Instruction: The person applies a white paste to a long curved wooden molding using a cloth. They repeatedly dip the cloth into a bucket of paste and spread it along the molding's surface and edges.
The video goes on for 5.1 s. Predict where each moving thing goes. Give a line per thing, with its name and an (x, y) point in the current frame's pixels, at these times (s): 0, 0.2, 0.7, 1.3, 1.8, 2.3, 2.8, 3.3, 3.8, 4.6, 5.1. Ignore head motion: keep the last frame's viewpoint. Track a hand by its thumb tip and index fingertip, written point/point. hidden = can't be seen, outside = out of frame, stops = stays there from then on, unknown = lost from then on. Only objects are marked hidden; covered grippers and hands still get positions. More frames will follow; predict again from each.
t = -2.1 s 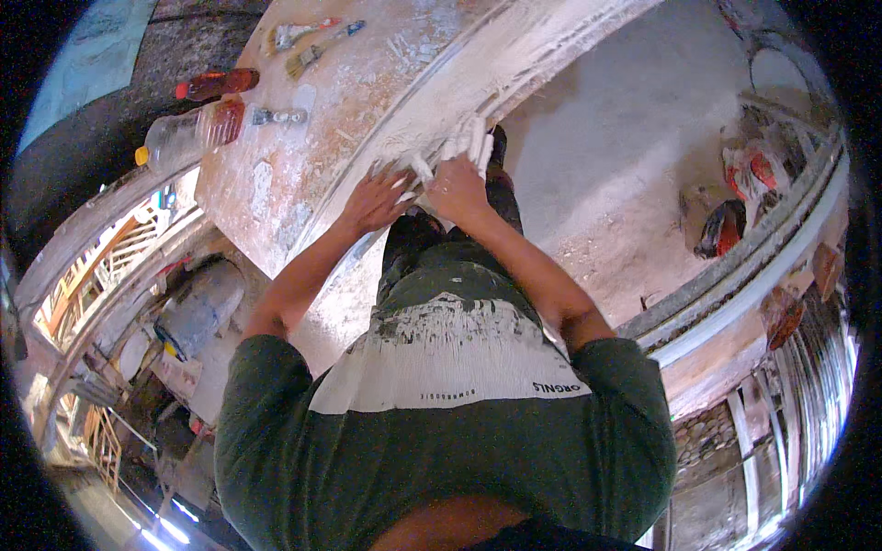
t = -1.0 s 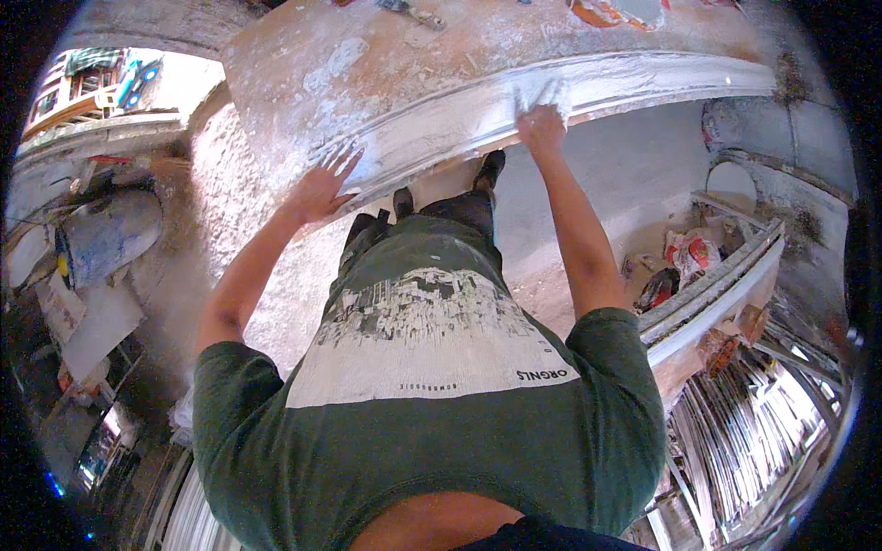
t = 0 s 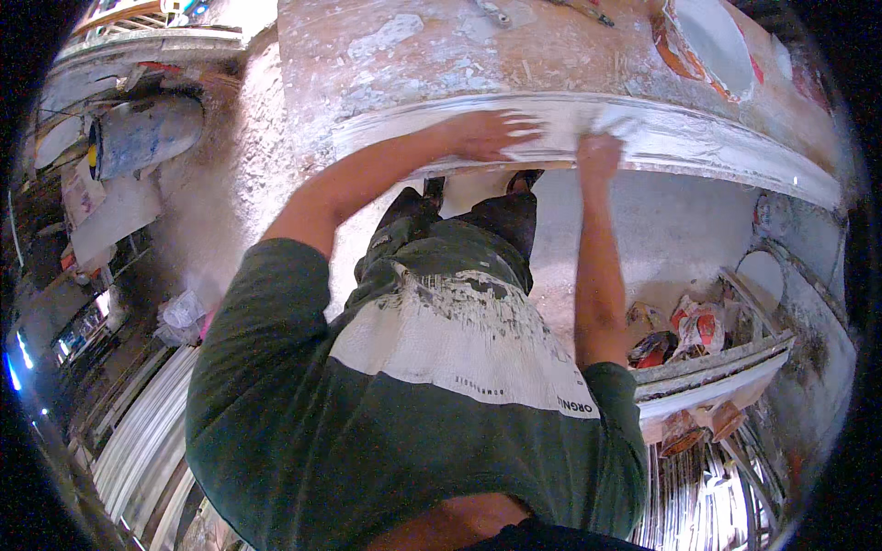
white paste-soaked cloth: (604, 131) (462, 144) (571, 117) (644, 142) (682, 141) (542, 128) (541, 114) (742, 147) (743, 148) (766, 158) (734, 140)
left hand: (513, 165)/(541, 134) (394, 179)/(415, 145) (363, 187)/(383, 166) (473, 168)/(500, 153) (599, 159)/(623, 138) (428, 168)/(450, 134) (458, 158)/(486, 116) (602, 152)/(625, 115) (733, 168)/(742, 143) (631, 166)/(647, 135) (713, 162)/(726, 137)
right hand: (585, 140)/(594, 146) (445, 170)/(455, 164) (533, 121)/(542, 128) (610, 147)/(616, 150) (653, 147)/(661, 148) (525, 154)/(532, 151) (509, 136)/(520, 133) (724, 143)/(722, 149) (732, 147)/(732, 151) (750, 153)/(751, 159) (723, 140)/(725, 145)

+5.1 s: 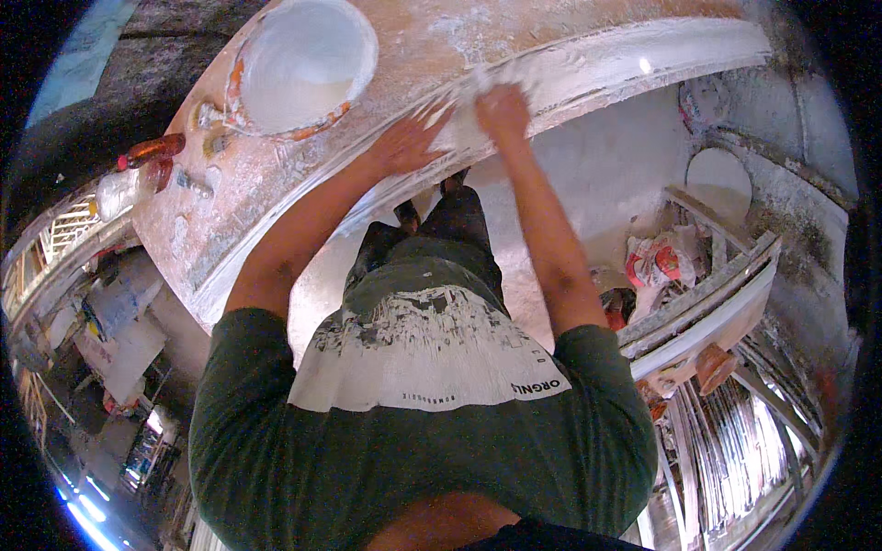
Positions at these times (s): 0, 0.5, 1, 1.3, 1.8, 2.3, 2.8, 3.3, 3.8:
white paste-soaked cloth: (500, 81) (538, 78) (403, 151) (471, 88) (555, 76) (349, 212) (416, 171) (408, 181) (558, 83)
left hand: (449, 149)/(453, 104) (460, 159)/(469, 116) (338, 216)/(336, 175) (413, 166)/(420, 120) (487, 152)/(499, 113) (294, 266)/(293, 236) (325, 240)/(336, 219) (355, 210)/(367, 185) (469, 141)/(489, 120)
right hand: (476, 98)/(495, 95) (524, 92)/(537, 93) (397, 184)/(407, 169) (451, 106)/(467, 100) (548, 87)/(558, 91) (328, 235)/(345, 203) (383, 185)/(399, 179) (385, 199)/(397, 184) (535, 96)/(539, 89)

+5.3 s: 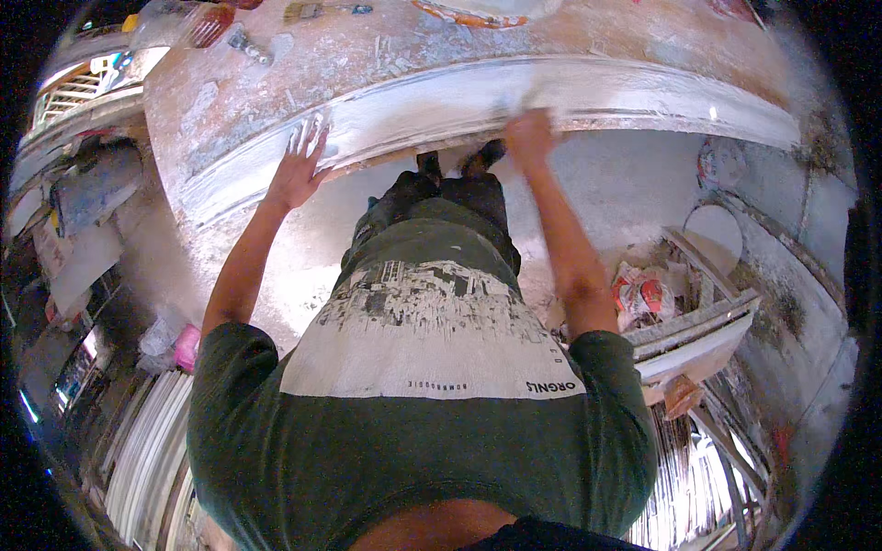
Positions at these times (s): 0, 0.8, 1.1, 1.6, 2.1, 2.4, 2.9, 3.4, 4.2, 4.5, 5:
white paste-soaked cloth: (526, 106) (626, 108) (709, 102) (691, 118) (707, 133) (747, 138) (729, 136) (763, 138) (736, 108) (670, 104) (671, 87)
left hand: (331, 165)/(327, 130) (563, 120)/(587, 110) (667, 110)/(681, 104) (670, 119)/(678, 112) (681, 127)/(692, 119) (727, 134)/(735, 130) (718, 134)/(724, 126) (746, 132)/(750, 123) (732, 127)/(743, 111) (633, 121)/(645, 95) (595, 110)/(609, 77)
right hand: (506, 119)/(522, 117) (604, 103)/(608, 109) (702, 95)/(693, 103) (673, 108)/(673, 113) (698, 127)/(704, 125) (739, 131)/(736, 131) (723, 131)/(727, 131) (756, 134)/(753, 136) (733, 114)/(734, 117) (662, 124)/(663, 122) (663, 95)/(665, 95)

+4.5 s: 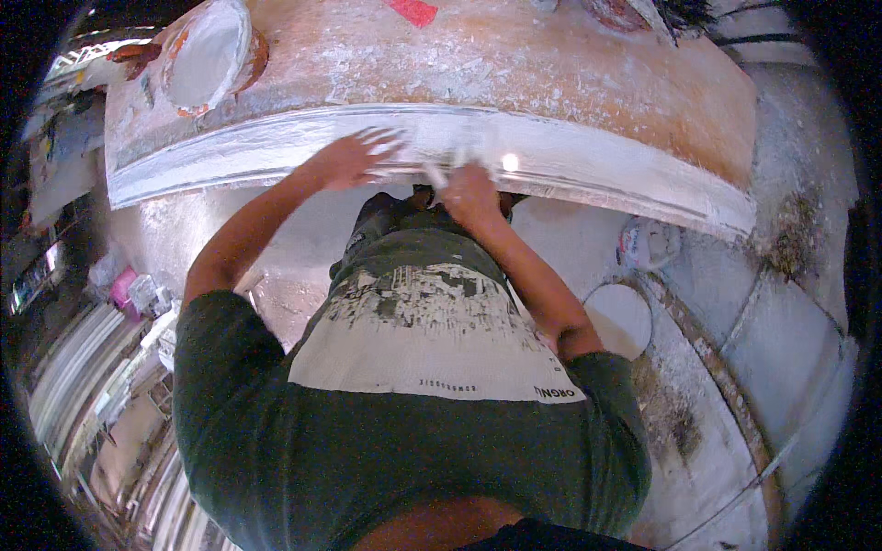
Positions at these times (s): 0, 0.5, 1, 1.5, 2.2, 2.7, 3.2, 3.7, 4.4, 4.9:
white paste-soaked cloth: (467, 154) (494, 133) (536, 134) (696, 177) (499, 154) (609, 147) (701, 194) (734, 202) (729, 227) (693, 182)
left hand: (381, 177)/(404, 145) (328, 166)/(352, 129) (424, 158)/(454, 123) (600, 182)/(624, 155) (407, 173)/(437, 141) (526, 166)/(556, 134) (623, 197)/(646, 176) (588, 182)/(611, 154) (740, 232)/(752, 211) (660, 208)/(676, 184)
right hand: (434, 180)/(457, 177) (473, 144)/(483, 144) (504, 143)/(516, 147) (686, 181)/(685, 184) (478, 174)/(486, 176) (592, 145)/(595, 151) (683, 184)/(684, 191) (723, 195)/(721, 199) (721, 230)/(726, 221) (691, 186)/(690, 188)

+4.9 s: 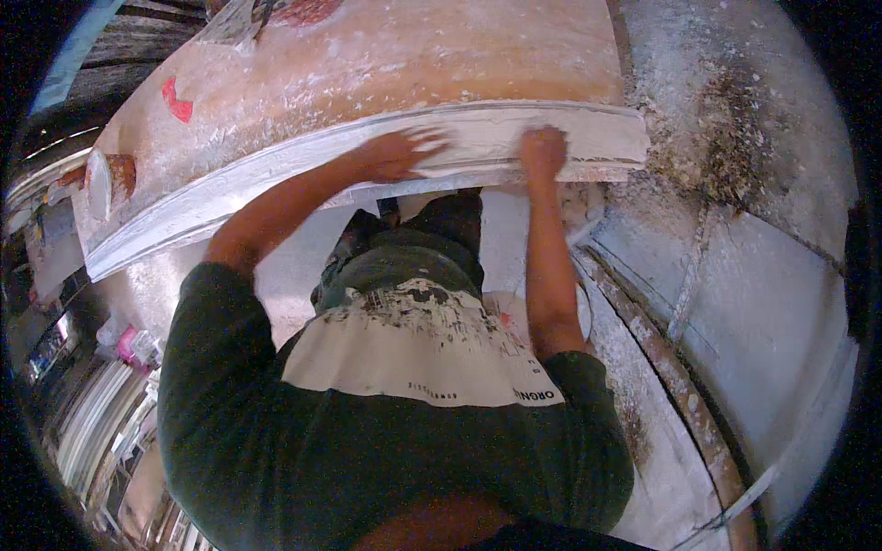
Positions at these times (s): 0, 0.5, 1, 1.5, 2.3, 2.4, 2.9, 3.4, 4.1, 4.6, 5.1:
white paste-soaked cloth: (543, 125) (428, 130) (631, 130) (489, 142) (398, 152) (456, 146) (547, 154) (388, 171) (430, 176) (467, 163) (473, 152)
left hand: (428, 181)/(450, 142) (343, 184)/(361, 142) (555, 168)/(572, 130) (409, 184)/(431, 149) (326, 184)/(345, 143) (350, 177)/(368, 136) (519, 167)/(545, 138) (306, 206)/(320, 173) (301, 208)/(320, 188) (358, 187)/(385, 175) (421, 176)/(440, 153)
right hand: (539, 132)/(543, 135) (395, 154)/(406, 149) (615, 135)/(620, 140) (474, 157)/(483, 155) (384, 181)/(393, 170) (432, 173)/(444, 161) (526, 167)/(536, 163) (362, 198)/(385, 178) (401, 199)/(424, 189) (444, 187)/(456, 180) (454, 175)/(468, 166)

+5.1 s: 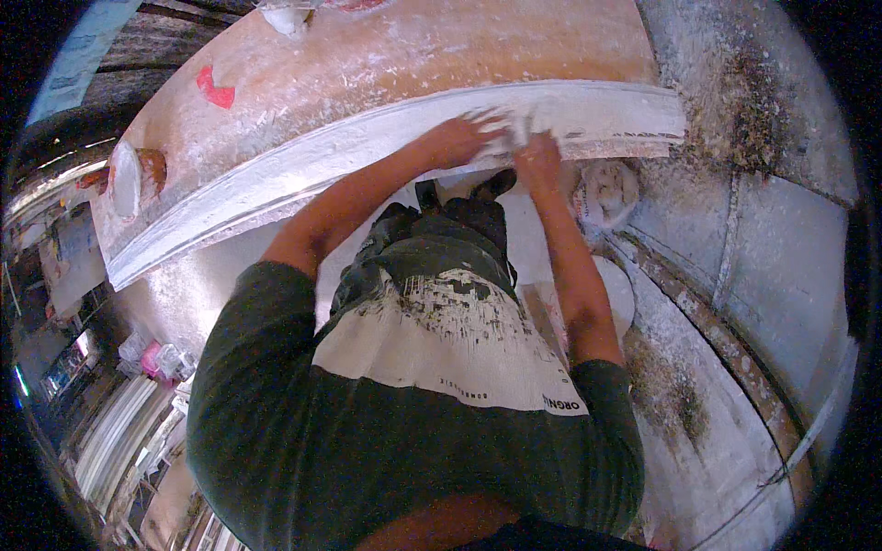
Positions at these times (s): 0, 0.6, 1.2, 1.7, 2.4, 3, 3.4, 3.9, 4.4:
white paste-soaked cloth: (533, 129) (488, 119) (435, 130) (461, 131) (533, 90) (571, 125) (681, 117) (675, 138) (588, 116)
left hand: (489, 151)/(508, 127) (328, 165)/(319, 139) (315, 178)/(303, 152) (321, 180)/(315, 151) (343, 175)/(351, 145) (477, 156)/(499, 142) (622, 132)/(636, 120) (661, 147)/(673, 136) (535, 146)/(548, 117)
right hand: (517, 151)/(528, 143) (469, 144)/(482, 140) (421, 156)/(433, 154) (449, 152)/(460, 145) (516, 99)/(527, 105) (554, 130)/(563, 131) (670, 119)/(668, 120) (667, 149)/(670, 148) (574, 129)/(583, 127)

